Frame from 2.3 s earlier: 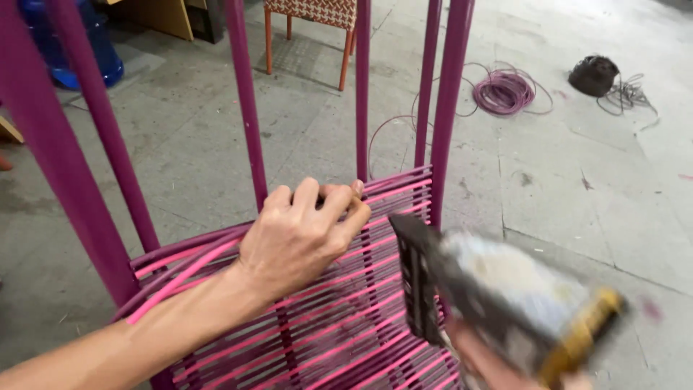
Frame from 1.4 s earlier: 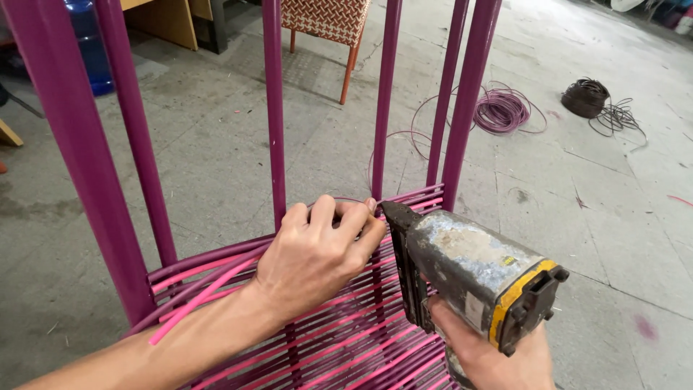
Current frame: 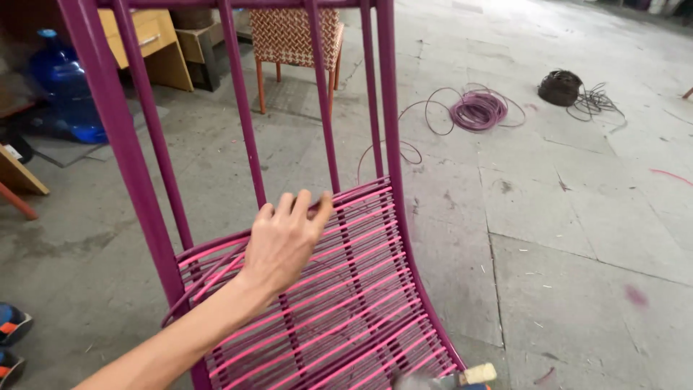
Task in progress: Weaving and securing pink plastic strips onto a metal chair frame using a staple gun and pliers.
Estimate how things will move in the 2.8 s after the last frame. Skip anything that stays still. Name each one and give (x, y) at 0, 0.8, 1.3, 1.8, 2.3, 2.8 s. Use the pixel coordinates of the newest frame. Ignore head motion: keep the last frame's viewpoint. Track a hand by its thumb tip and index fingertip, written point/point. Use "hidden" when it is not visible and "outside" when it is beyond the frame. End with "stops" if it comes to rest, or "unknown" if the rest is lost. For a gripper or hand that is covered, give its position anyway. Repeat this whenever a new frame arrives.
short pink plastic strip: (222, 275) (218, 254) (229, 248) (222, 254) (175, 268) (154, 272)
purple plastic strip: (195, 287) (211, 266) (238, 243) (144, 312) (156, 294) (136, 293)
left hand: (306, 221)/(318, 194) (210, 266)/(208, 256) (256, 242)/(251, 229) (251, 236)/(257, 223) (234, 236)/(252, 209) (252, 230)/(249, 231)

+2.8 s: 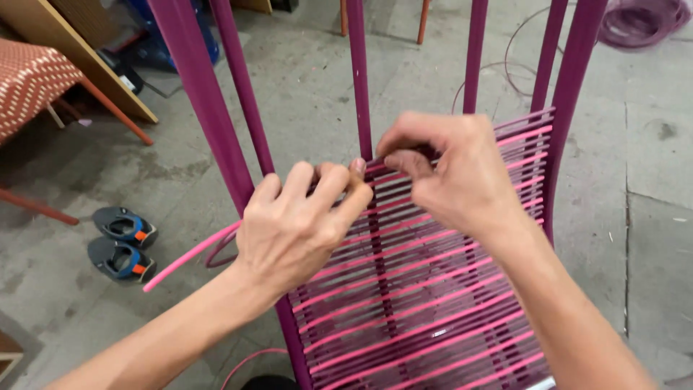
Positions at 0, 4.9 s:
purple plastic strip: (220, 251) (211, 268)
left hand: (352, 184)/(348, 184) (317, 218)/(335, 189)

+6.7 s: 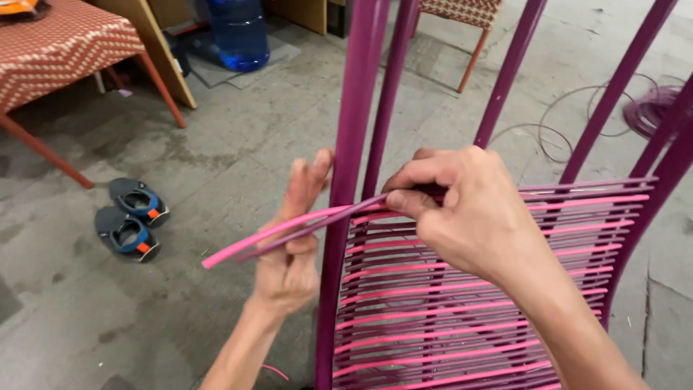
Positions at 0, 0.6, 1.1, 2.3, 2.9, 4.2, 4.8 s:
short pink plastic strip: (298, 223) (290, 216) (316, 222) (348, 238) (360, 214) (318, 211) (338, 218)
purple plastic strip: (303, 232) (280, 229) (300, 260) (196, 262) (353, 221) (295, 220) (308, 225)
left hand: (309, 217)/(302, 168) (313, 216)/(328, 187) (381, 175)/(372, 181) outside/(8, 110) (380, 229)/(401, 196) (323, 191)/(355, 184) (360, 217)/(356, 209)
right hand: (397, 197)/(390, 191) (407, 189)/(391, 182) (429, 192)/(410, 186) (450, 207)/(439, 204) (434, 195)/(415, 185) (415, 168)/(401, 158) (436, 193)/(414, 170)

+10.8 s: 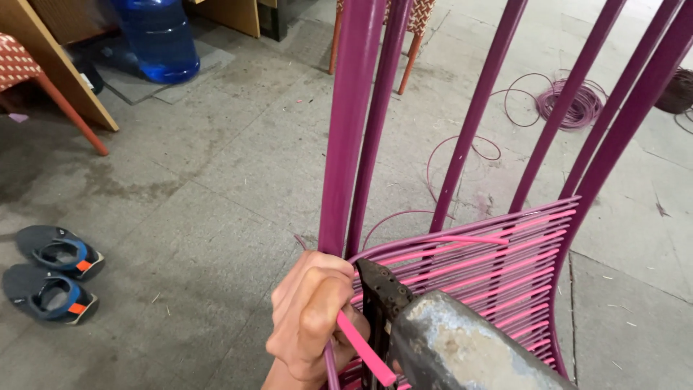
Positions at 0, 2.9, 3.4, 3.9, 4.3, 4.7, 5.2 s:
short pink plastic strip: (352, 334) hidden outside outside (279, 327) (288, 333) outside
purple plastic strip: (330, 366) (241, 300) (288, 275) (266, 339) (266, 322) (267, 323) (210, 259)

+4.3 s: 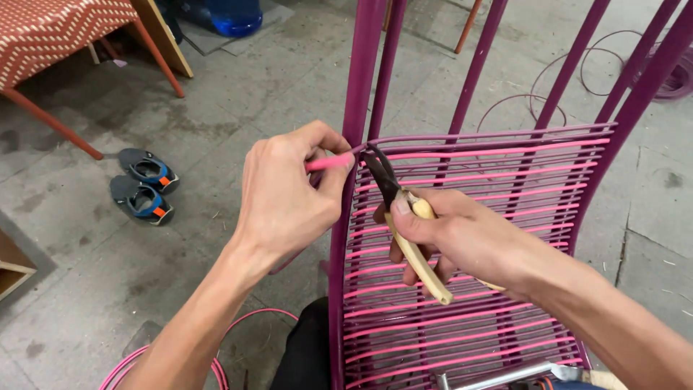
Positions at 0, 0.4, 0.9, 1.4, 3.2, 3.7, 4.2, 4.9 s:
short pink plastic strip: (319, 165) (325, 169) (266, 196) (322, 187) (313, 200) (332, 212) (348, 185) (348, 183)
purple plastic strip: (309, 217) (310, 217) (271, 158) (329, 172) (345, 212) (346, 209) (352, 188) (360, 157)
cream-handled cutting pliers: (403, 211) (410, 201) (444, 233) (481, 329) (459, 293) (466, 376) outside outside
metal hammer with pale handle end: (522, 374) (522, 374) (522, 374) (522, 374) (522, 374) (522, 374) (522, 374) (508, 336)
left hand: (344, 159)/(342, 152) (343, 159)/(347, 157) (309, 148)/(307, 151) (348, 165)/(349, 158) (340, 168)/(342, 161) (360, 167)/(341, 177) (370, 155)/(347, 168) (372, 152)/(344, 165)
right hand: (391, 207)/(387, 234) (398, 196)/(399, 227) (423, 227)/(441, 277) (471, 330)/(457, 330) (442, 297)/(452, 326) unknown

